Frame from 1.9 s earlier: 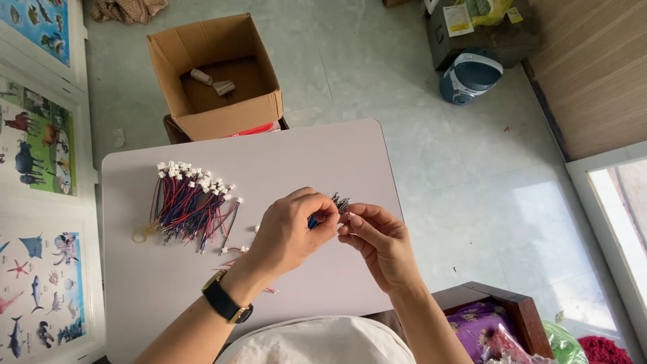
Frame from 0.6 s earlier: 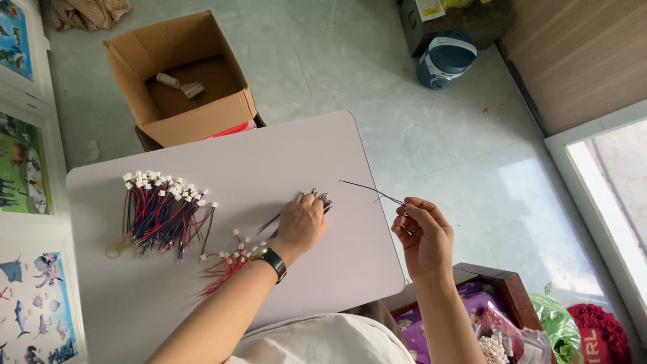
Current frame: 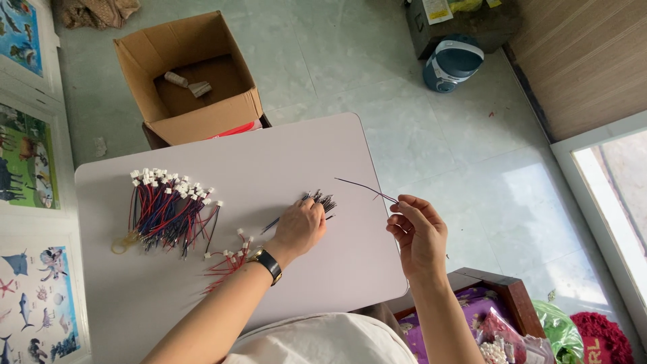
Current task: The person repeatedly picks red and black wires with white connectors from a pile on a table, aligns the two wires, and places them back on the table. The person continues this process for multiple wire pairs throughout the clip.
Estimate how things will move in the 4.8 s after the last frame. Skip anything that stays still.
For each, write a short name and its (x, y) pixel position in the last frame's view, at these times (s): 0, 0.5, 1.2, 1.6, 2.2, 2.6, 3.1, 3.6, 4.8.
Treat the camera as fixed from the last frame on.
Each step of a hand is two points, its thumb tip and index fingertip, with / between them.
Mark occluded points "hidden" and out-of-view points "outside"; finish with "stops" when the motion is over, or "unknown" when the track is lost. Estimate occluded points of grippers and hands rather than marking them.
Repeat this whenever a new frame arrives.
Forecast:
red and dark wires with white connector: (377, 193) (366, 195) (348, 203) (349, 207) (342, 208) (337, 211) (208, 192) hidden hidden
red and dark wires with white connector: hidden hidden hidden hidden hidden hidden hidden (252, 253) (325, 216)
left hand: (318, 220)/(316, 221) (326, 227)/(322, 229) (339, 203)/(333, 214) (340, 208)/(336, 215) (331, 208)/(326, 217) (331, 208)/(326, 217) (199, 209)/(200, 211) (225, 261)/(228, 261) (307, 216)/(314, 215)
right hand: (403, 204)/(403, 197) (392, 206)/(392, 199) (364, 207)/(359, 199) (366, 207)/(357, 201) (358, 209)/(352, 202) (348, 212)/(342, 204) (273, 250)/(267, 240) (264, 253)/(260, 250) (335, 216)/(330, 212)

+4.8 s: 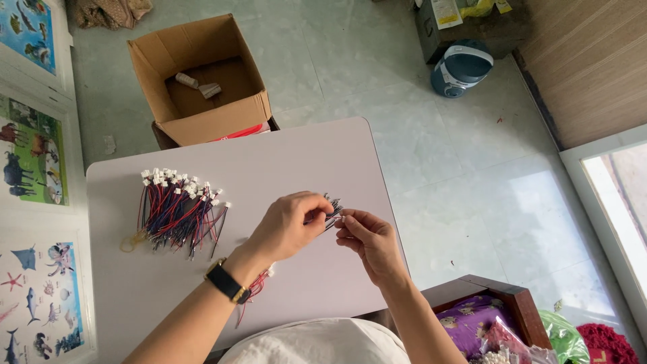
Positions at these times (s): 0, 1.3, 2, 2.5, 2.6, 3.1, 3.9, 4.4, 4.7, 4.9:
red and dark wires with white connector: (338, 216) (385, 214) (357, 203) (352, 209) (352, 209) (343, 210) (210, 197) hidden hidden hidden
red and dark wires with white connector: hidden hidden hidden hidden hidden hidden hidden (296, 261) (321, 227) (323, 220)
left hand: (320, 215)/(328, 214) (332, 226)/(327, 225) (338, 207)/(346, 205) (342, 208)/(341, 214) (343, 208)/(340, 217) (336, 207)/(332, 218) (216, 201)/(211, 193) (298, 197)/(291, 196) (311, 222)/(309, 225) (314, 223)/(308, 230)
right hand: (347, 216)/(342, 213) (419, 215)/(411, 211) (372, 206)/(368, 202) (367, 208)/(359, 202) (367, 208)/(359, 203) (356, 208)/(348, 205) (287, 258)/(282, 257) (308, 268)/(303, 261) (330, 228)/(325, 220) (335, 221)/(329, 214)

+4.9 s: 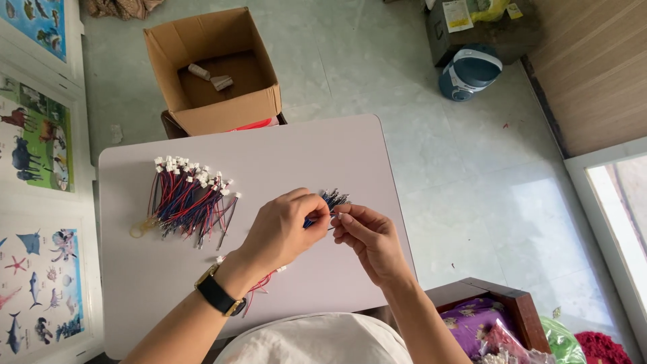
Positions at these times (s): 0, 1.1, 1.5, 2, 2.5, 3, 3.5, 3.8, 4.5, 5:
red and dark wires with white connector: (333, 214) (346, 211) (351, 210) (351, 210) (351, 213) (388, 196) (359, 208) (353, 202) (350, 214) (212, 191)
left hand: (324, 217)/(318, 223) (335, 213)/(326, 221) (341, 214)/(330, 222) (343, 215)/(331, 223) (347, 212)/(341, 222) (337, 223)/(335, 227) (355, 213)/(359, 210) (350, 208)/(356, 199) (339, 212)/(343, 201) (212, 194)/(210, 200)
right hand: (344, 216)/(337, 209) (359, 213)/(350, 206) (363, 211)/(354, 204) (362, 211)/(353, 204) (360, 216)/(351, 209) (417, 212)/(414, 206) (374, 211)/(368, 201) (375, 210)/(367, 201) (357, 214)/(349, 208) (289, 256)/(285, 245)

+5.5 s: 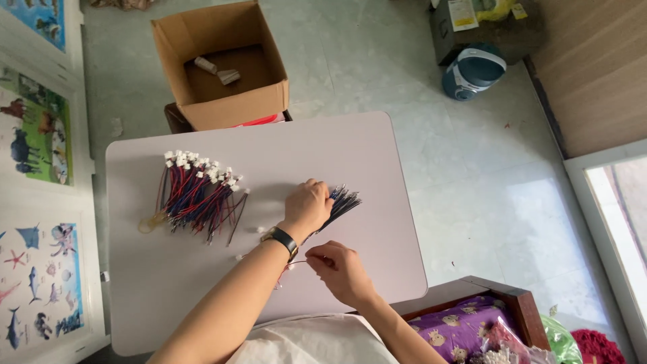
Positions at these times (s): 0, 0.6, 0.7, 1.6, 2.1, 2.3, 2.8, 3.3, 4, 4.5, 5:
red and dark wires with white connector: (301, 262) (344, 222) (350, 214) (368, 206) (413, 194) (411, 193) (406, 194) (369, 188) (365, 188) (358, 187) (349, 186)
left hand: (328, 199)/(323, 202) (340, 193)/(339, 197) (345, 201)/(342, 207) (370, 208)/(363, 218) (340, 212)/(338, 215) (342, 210)/(341, 214) (350, 212)/(348, 215) (385, 208)/(385, 213) (378, 204)/(373, 211) (369, 201)/(365, 212) (365, 204)/(363, 215)
right hand: (311, 262)/(307, 260) (360, 221)/(356, 215) (365, 215)/(361, 207) (385, 212)/(380, 204) (441, 211)/(438, 206) (437, 212)/(434, 207) (431, 211)/(429, 205) (400, 208)/(396, 199) (401, 207)/(395, 197) (391, 206)/(386, 196) (388, 205)/(381, 196)

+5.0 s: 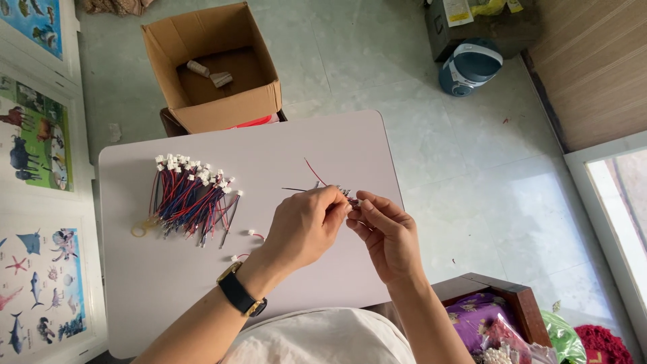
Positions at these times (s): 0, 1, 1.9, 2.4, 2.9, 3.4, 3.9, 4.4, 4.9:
red and dark wires with white connector: (328, 186) (210, 188) hidden hidden hidden hidden hidden hidden hidden
red and dark wires with white connector: hidden hidden (302, 237) (338, 213) (342, 213) (342, 212) (353, 236) (345, 220) (345, 214)
single blue wire: hidden (307, 197) (316, 184) (260, 211) stops
left hand: (341, 204)/(340, 215) (228, 202)/(224, 196) (314, 190)/(319, 179) (330, 216)/(326, 222) (334, 213)/(324, 226) (336, 212)/(329, 225) (322, 213)/(321, 217) (326, 213)/(333, 213) (346, 212)/(345, 216)
right hand: (368, 204)/(361, 196) (283, 253)/(277, 251) (326, 230)/(323, 224) (349, 216)/(343, 208) (354, 215)/(347, 207) (349, 217)/(343, 210) (378, 235)/(374, 229) (365, 218)/(362, 215) (357, 208)/(350, 209)

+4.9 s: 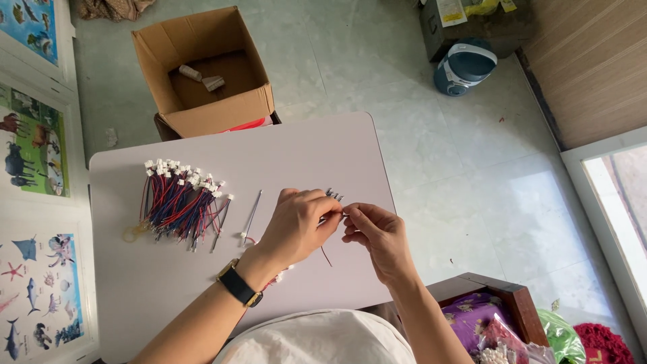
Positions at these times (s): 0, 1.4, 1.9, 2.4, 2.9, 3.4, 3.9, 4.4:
red and dark wires with white connector: (339, 215) (334, 216) (321, 217) (207, 192) hidden hidden hidden hidden
red and dark wires with white connector: hidden hidden hidden hidden (306, 252) (339, 215) (342, 213) (343, 222)
left hand: (340, 214)/(339, 217) (329, 213)/(320, 221) (319, 219)/(314, 224) (221, 205)/(212, 194) (304, 194)/(302, 197) (333, 216)/(333, 217) (334, 208)/(328, 219) (339, 219)/(331, 231)
right hand: (351, 209)/(344, 210) (343, 215)/(336, 210) (326, 218)/(320, 211) (295, 268)/(294, 268) (321, 249)/(315, 243) (353, 222)/(348, 210) (354, 219)/(349, 205) (350, 228)/(348, 216)

